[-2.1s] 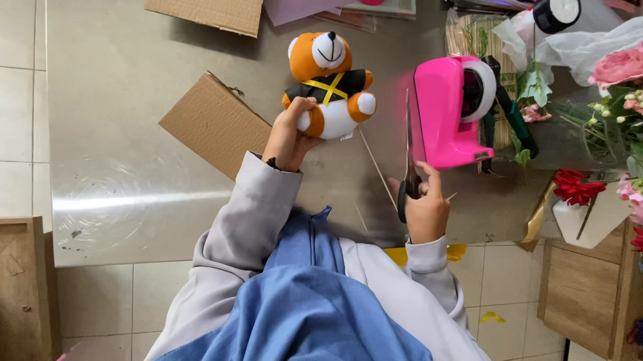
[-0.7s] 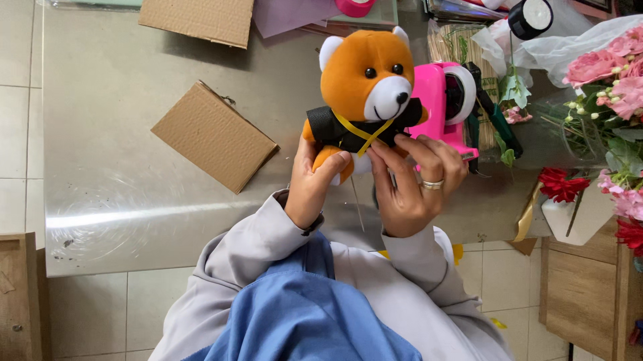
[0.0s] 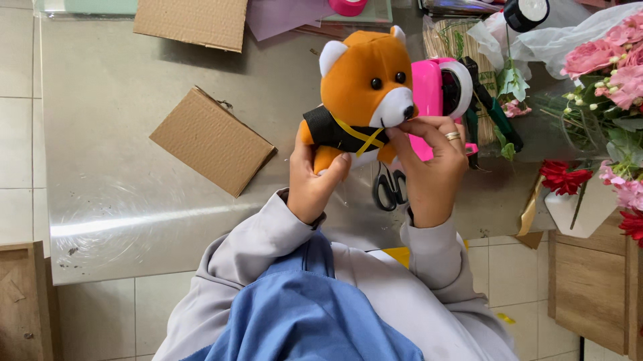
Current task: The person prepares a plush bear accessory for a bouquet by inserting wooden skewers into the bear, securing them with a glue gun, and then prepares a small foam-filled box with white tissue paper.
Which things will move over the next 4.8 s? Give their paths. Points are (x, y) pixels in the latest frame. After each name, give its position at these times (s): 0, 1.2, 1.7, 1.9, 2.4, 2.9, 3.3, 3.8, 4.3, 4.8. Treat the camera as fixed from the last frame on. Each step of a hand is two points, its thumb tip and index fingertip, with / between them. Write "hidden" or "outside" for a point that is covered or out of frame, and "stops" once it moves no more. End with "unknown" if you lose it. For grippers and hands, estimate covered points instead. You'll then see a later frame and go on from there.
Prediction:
orange plush bear: (357, 122) (363, 110) (285, 85) (263, 74) (235, 76) (225, 80) (211, 77) (255, 90) (278, 92) (287, 100)
long wooden skewer: hidden hidden (333, 128) (335, 135) (362, 124) stops
long wooden skewer: hidden hidden (331, 141) (325, 127) (351, 148) stops
lime green glue gun: hidden (417, 15) (417, 15) (417, 15) (417, 15) outside outside (392, 148) (402, 199) (397, 209)
left hand: (345, 156)/(331, 129) (332, 129)/(307, 94) (288, 92)/(288, 94) (259, 84)/(258, 83) (232, 103)/(235, 77) (228, 104)/(224, 84) (216, 100)/(211, 80) (268, 123)/(250, 95) (288, 123)/(274, 95) (290, 138)/(274, 101)
right hand: (396, 133)/(400, 134) (350, 171)/(373, 126) (350, 161)/(343, 128) (345, 160)/(341, 132) (468, 56)/(485, 24) (408, 16)/outside outside (402, 190)/(381, 161) (420, 224)/(374, 192) (384, 239)/(377, 216)

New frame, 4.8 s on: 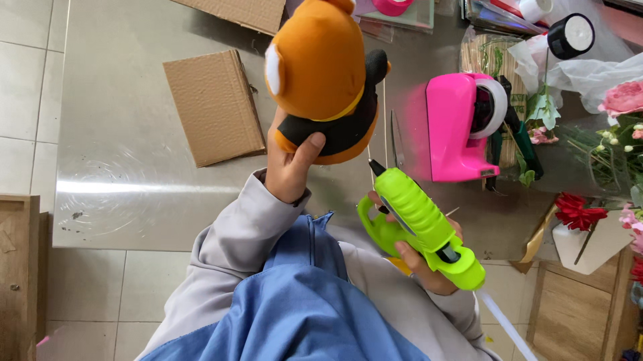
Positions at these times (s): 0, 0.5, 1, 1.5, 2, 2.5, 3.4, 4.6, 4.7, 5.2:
orange plush bear: (323, 95) (343, 101) (338, 100) (327, 100) (336, 117) (333, 121) (316, 106) (277, 77) (275, 77) (283, 92)
long wooden skewer: (385, 125) (385, 125) (385, 125) (385, 125) (385, 125) (385, 125) (385, 125) (385, 125) (388, 108) (432, 109)
lime green glue gun: (417, 223) (409, 212) (410, 213) (406, 214) (438, 219) (434, 220) (421, 217) outside stops
left hand: (320, 135)/(309, 94) (343, 152)/(325, 103) (339, 150)/(321, 103) (329, 144)/(311, 97) (310, 155)/(321, 121) (308, 163)/(318, 133) (294, 142)/(305, 116) (269, 118)/(268, 90) (268, 119)/(269, 91) (275, 138)/(275, 97)
right hand: (397, 249)/(392, 226) (384, 233)/(394, 202) (390, 233)/(389, 224) (391, 236)/(391, 216) (432, 257)/(413, 196) (432, 255)/(415, 203) (409, 238)/(397, 218) (402, 75)/(418, 66) (382, 115)/(401, 104) (419, 133)/(422, 133)

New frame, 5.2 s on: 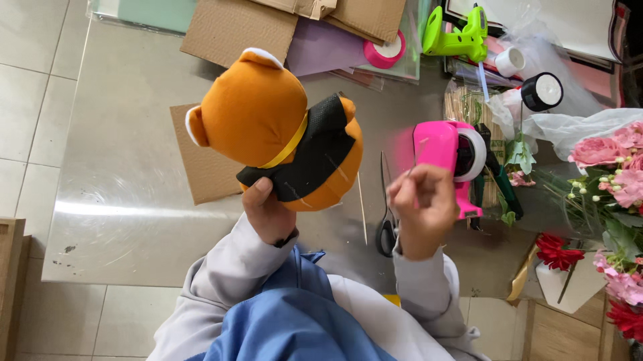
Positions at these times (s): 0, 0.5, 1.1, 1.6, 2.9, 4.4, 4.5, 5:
orange plush bear: (278, 138) (284, 156) (285, 163) (224, 129) (237, 136) (309, 143) stops
long wooden skewer: (414, 162) (385, 224) (387, 229) (327, 174) (362, 164) (391, 179) stops
long wooden skewer: (362, 196) (362, 196) (362, 196) (362, 196) (412, 260) (394, 217) (387, 215) (381, 222)
left hand: (269, 180)/(271, 143) (277, 212)/(265, 165) (282, 211)/(273, 178) (232, 195)/(250, 104) (251, 187)/(240, 158) (313, 190)/(297, 155) (312, 189)/(296, 154) (310, 188)/(292, 153)
right hand: (404, 179)/(407, 178) (382, 228)/(386, 227) (380, 228)/(384, 231) (409, 181)/(407, 161) (388, 254)/(383, 252) (397, 225)/(397, 211) (391, 223)/(392, 215) (380, 228)/(380, 222)

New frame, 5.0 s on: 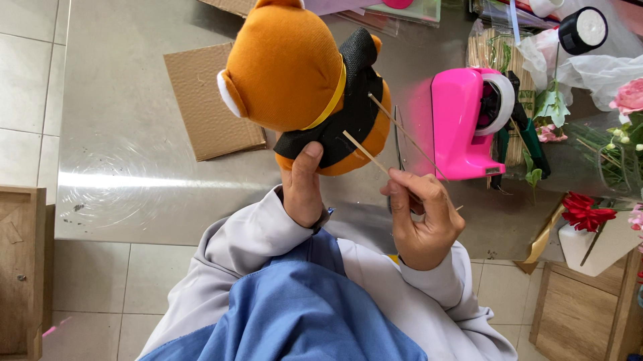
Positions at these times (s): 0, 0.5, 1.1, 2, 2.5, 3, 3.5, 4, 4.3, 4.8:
orange plush bear: (309, 92) (309, 92) (314, 99) (304, 90) (319, 113) (322, 113) (311, 90) (312, 96) (313, 96) (317, 106)
long wooden skewer: (404, 132) (403, 132) (410, 140) (400, 142) (403, 174) (403, 172) (390, 138) (392, 149) (389, 160) (392, 179)
long wooden skewer: (392, 176) (386, 179) (387, 181) (365, 181) (366, 207) (369, 205) (371, 179) (370, 186) (359, 194) (358, 211)
left hand: (314, 144)/(295, 105) (317, 148)/(297, 110) (322, 159)/(304, 118) (306, 154)/(302, 114) (306, 176)/(305, 144) (313, 175)/(313, 147) (312, 145)/(294, 101) (307, 158)/(292, 117) (302, 156)/(290, 118) (299, 165)/(292, 127)
right hand: (391, 183)/(390, 177) (384, 183)/(381, 182) (387, 188)/(378, 182) (412, 184)/(412, 158) (398, 179)/(395, 166) (402, 178)/(396, 166) (372, 189)/(367, 184) (373, 191)/(359, 188) (380, 203)/(380, 187) (390, 186)/(386, 172)

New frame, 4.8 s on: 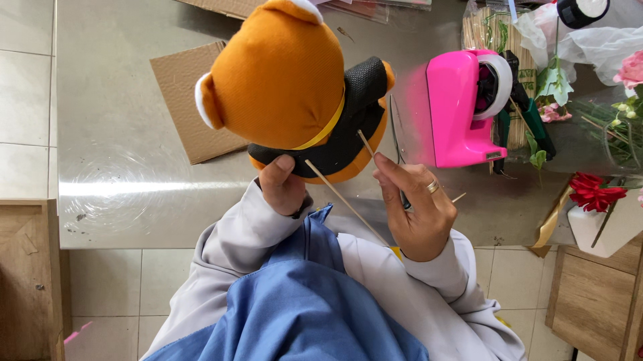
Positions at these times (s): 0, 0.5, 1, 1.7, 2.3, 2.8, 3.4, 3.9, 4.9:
orange plush bear: (303, 100) (307, 101) (310, 80) (326, 94) (318, 104) (308, 104) (305, 105) (325, 63) (396, 41)
long wooden skewer: (384, 170) (383, 170) (372, 134) (383, 149) (389, 158) (389, 156) (389, 170) (385, 112) (404, 116)
long wooden skewer: (350, 206) (353, 204) (350, 167) (362, 186) (365, 197) (360, 191) (355, 206) (370, 165) (378, 126)
left hand: (291, 162)/(280, 124) (295, 164)/(285, 127) (304, 124)/(285, 79) (317, 148)/(294, 98) (308, 166)/(303, 134) (303, 166)/(298, 132) (291, 168)/(287, 135) (313, 112)/(313, 83) (336, 68)/(330, 54)
right hand: (381, 177)/(375, 163) (384, 174)/(374, 162) (362, 192)/(358, 175) (356, 188)/(342, 178) (360, 197)/(346, 192) (361, 205)/(363, 194) (390, 182)/(386, 167) (480, 179)/(538, 156) (499, 195)/(555, 178)

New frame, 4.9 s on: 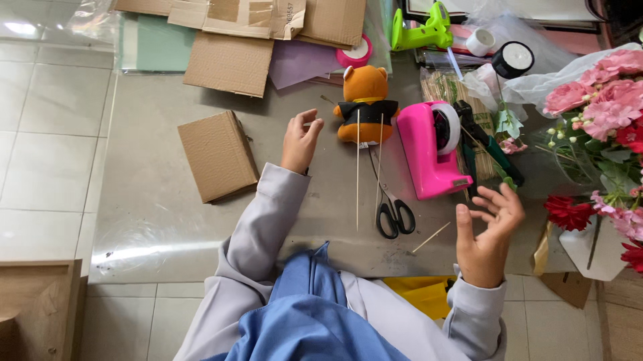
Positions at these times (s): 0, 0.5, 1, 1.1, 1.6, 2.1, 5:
small foam-filled cardboard box: (218, 155) (221, 153) (252, 167) (255, 165) (248, 160) stops
stack of flat cardboard pieces: (251, 30) (251, 30) (251, 30) (251, 30) (251, 17) hidden outside
left hand: (321, 123)/(317, 115) (256, 159)/(205, 141) (281, 198)/(232, 159) (279, 187)/(224, 159) (199, 152)/(165, 134) (154, 75)/(161, 78) (232, 28)/(245, 16)
right hand: (462, 211)/(503, 191) (353, 222)/(347, 207) (356, 202)/(351, 184) (348, 185)/(344, 165) (256, 96)/(238, 57) unknown

